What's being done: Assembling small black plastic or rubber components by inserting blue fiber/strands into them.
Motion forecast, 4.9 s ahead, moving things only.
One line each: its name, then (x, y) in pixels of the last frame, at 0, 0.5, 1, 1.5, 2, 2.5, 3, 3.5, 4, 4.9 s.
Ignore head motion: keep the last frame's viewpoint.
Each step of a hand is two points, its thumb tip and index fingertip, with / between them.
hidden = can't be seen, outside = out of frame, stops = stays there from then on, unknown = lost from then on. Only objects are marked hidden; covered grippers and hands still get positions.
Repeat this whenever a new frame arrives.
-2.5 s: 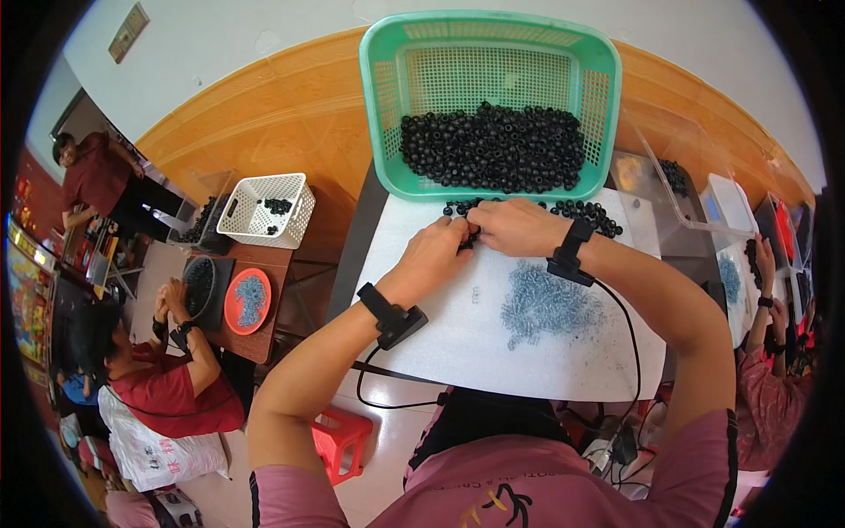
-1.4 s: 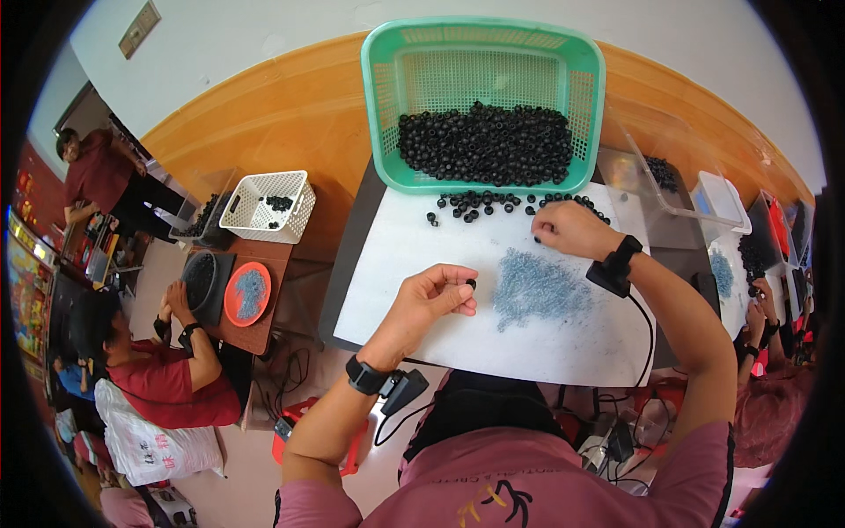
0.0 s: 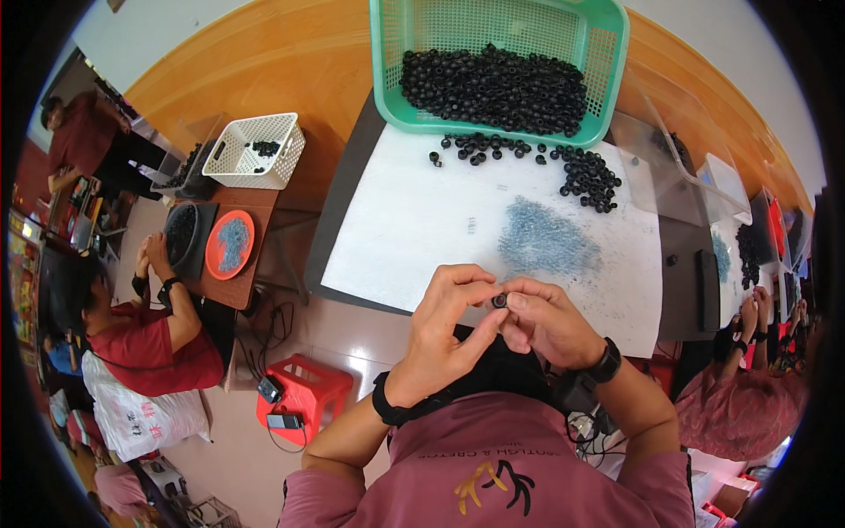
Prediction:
small black round component: (499, 301) (481, 308) (482, 318) (485, 273) (463, 258) (463, 245) (486, 267) (483, 260) (489, 261) (477, 244)
left hand: (498, 313)/(499, 288) (475, 318)/(476, 295) (474, 327)/(489, 313) (476, 282)/(482, 272) (460, 266)/(459, 253) (460, 253)/(463, 243) (486, 281)/(484, 260) (472, 267)/(487, 258) (475, 263)/(492, 254) (471, 253)/(481, 240)
right hand: (515, 292)/(491, 299) (492, 300)/(483, 312) (492, 325)/(487, 305) (498, 287)/(495, 266) (506, 188)/(510, 186) (500, 210)/(493, 205) (504, 274)/(492, 260) (508, 253)/(493, 238) (506, 257)/(493, 243) (496, 250)/(490, 239)

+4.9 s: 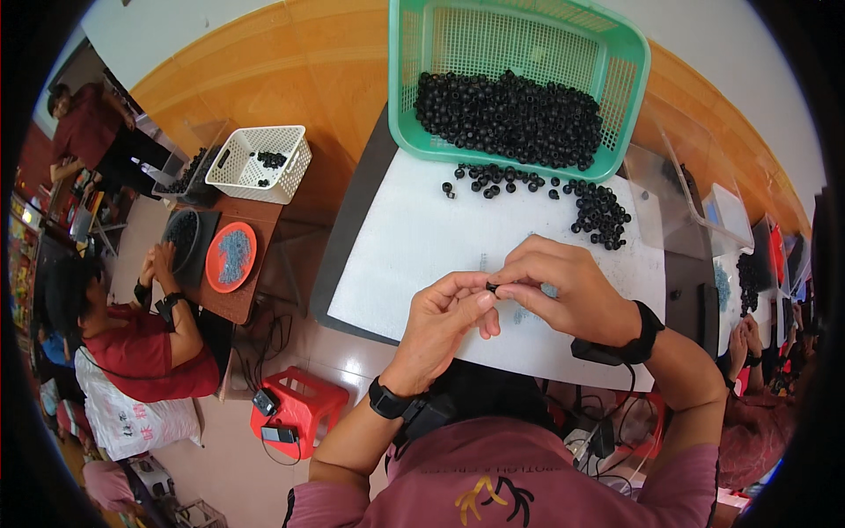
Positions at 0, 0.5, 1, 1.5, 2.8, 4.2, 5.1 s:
small black round component: (491, 286) (483, 285) (479, 285) (480, 286) (476, 282) (545, 305) (550, 329)
left hand: (484, 293)/(493, 280) (483, 296)/(484, 283) (473, 292)/(480, 282) (471, 293)/(478, 283) (470, 289)/(476, 280) (538, 316)/(542, 301) (546, 336)/(554, 321)
right hand: (510, 294)/(505, 284) (531, 180)/(531, 177) (526, 175)/(525, 170) (530, 185)/(528, 178) (540, 193)/(537, 186) (566, 306)/(563, 300) (565, 322)/(557, 330)

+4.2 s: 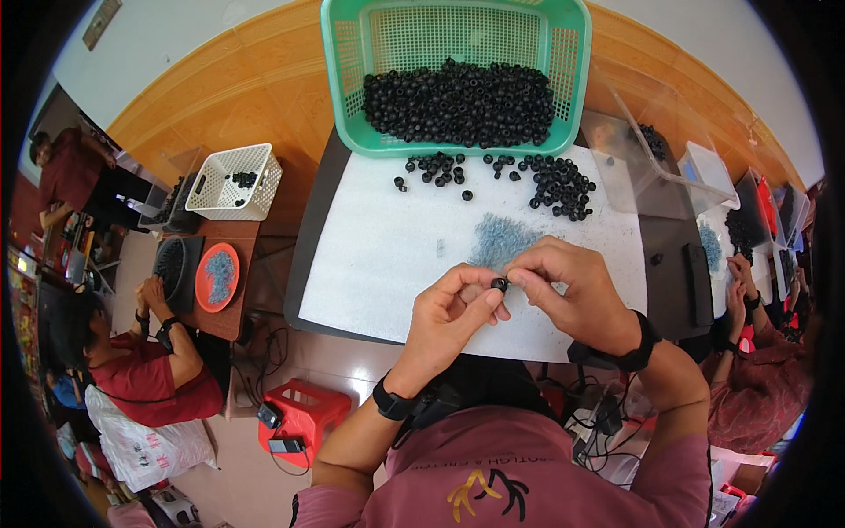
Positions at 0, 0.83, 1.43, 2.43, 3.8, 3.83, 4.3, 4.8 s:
small black round component: (499, 284) (510, 307) (513, 305) hidden hidden hidden hidden hidden
small black round component: hidden hidden hidden hidden (461, 337) (460, 339) (420, 320) (413, 304)
left hand: (495, 295)/(498, 280) (506, 315)/(512, 299) (510, 318)/(515, 292) (452, 289)/(449, 262) (447, 338)/(455, 322) (445, 339)/(454, 324) (414, 327)/(422, 309) (409, 311)/(413, 294)
right hand: (520, 282)/(517, 276) (523, 298)/(519, 308) (531, 291)/(505, 316) (665, 115)/(662, 104) (465, 347)/(463, 330) (464, 349)/(461, 332) (458, 246)/(454, 240) (460, 241)/(460, 235)

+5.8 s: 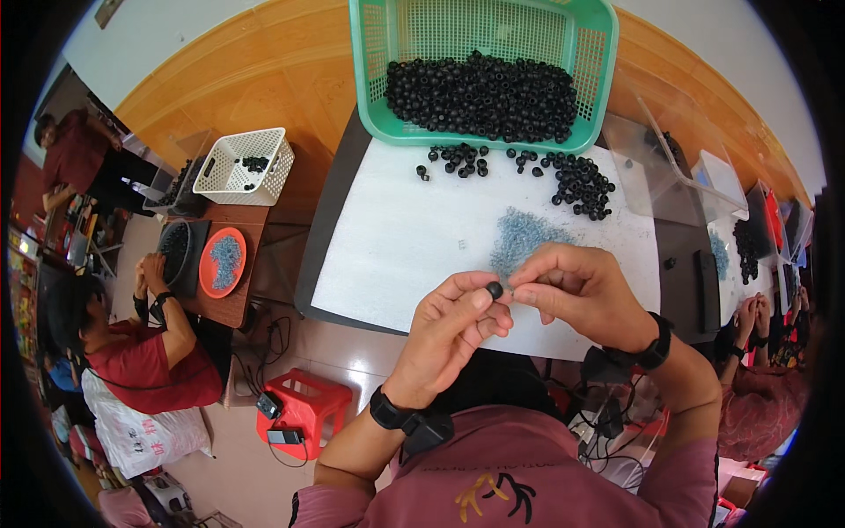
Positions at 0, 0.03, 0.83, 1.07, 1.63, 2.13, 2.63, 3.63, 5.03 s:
small black round component: (494, 289) (496, 290) (507, 293) (508, 297) (513, 297) (515, 295) (517, 309) (473, 266) (478, 269)
left hand: (475, 294)/(493, 277) (477, 296)/(494, 277) (491, 297)/(505, 283) (509, 310)/(509, 284) (513, 312)/(514, 290) (511, 309)/(513, 288) (511, 317)/(514, 299) (472, 275)/(469, 259) (477, 281)/(475, 262)
right hand: (524, 293)/(516, 286) (525, 293)/(517, 286) (534, 299)/(526, 288) (530, 305)/(519, 293) (537, 313)/(529, 300) (529, 297)/(526, 290) (526, 301)/(518, 303) (535, 153)/(533, 152) (510, 168)/(485, 160)

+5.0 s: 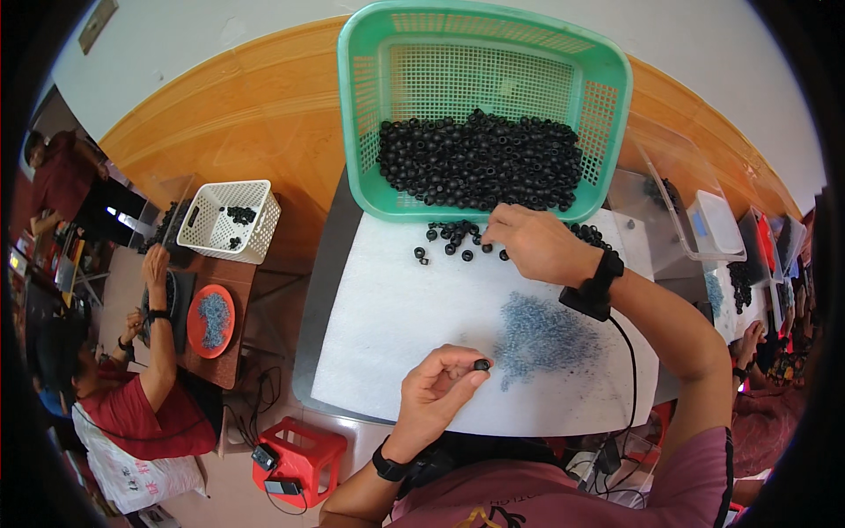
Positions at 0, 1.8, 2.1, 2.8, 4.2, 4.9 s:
small black round component: (482, 364) (482, 362) (480, 361) (473, 357) (517, 388) (517, 385)
right hand: (513, 244)/(486, 237) (469, 237)/(468, 231) (464, 241)/(465, 236) (500, 256)/(490, 250) (535, 388)/(528, 381) (534, 390)/(533, 379)

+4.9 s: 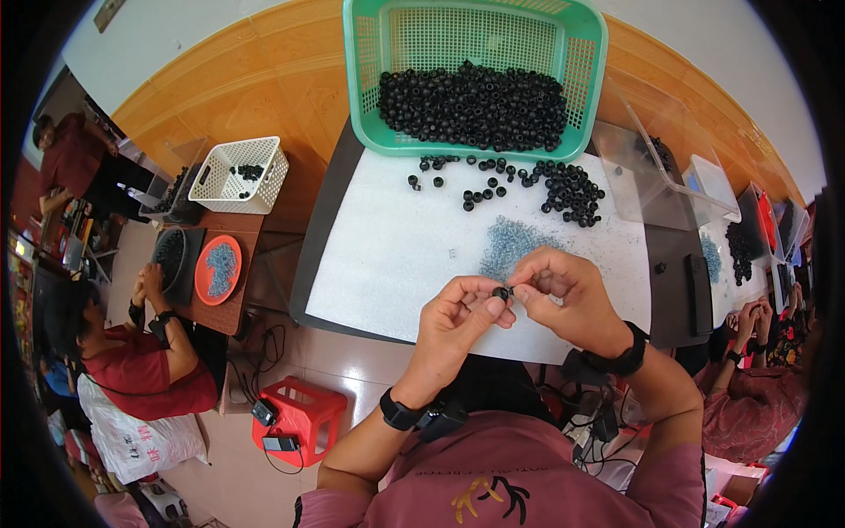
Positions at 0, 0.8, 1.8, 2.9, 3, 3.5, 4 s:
small black round component: (500, 293) (508, 302) (534, 328) hidden hidden hidden hidden
small black round component: hidden hidden hidden hidden hidden (456, 190) (467, 298)
left hand: (497, 303)/(501, 288) (506, 310)/(511, 293) (527, 336)/(541, 305) (460, 285)/(462, 268) (457, 285)/(460, 268) (455, 284)/(459, 267) (462, 311)/(463, 284)
right hand: (517, 296)/(514, 284) (524, 305)/(518, 296) (547, 324)/(522, 330) (510, 174)/(504, 169) (477, 180)/(469, 172) (462, 197)/(452, 188) (477, 293)/(457, 264)

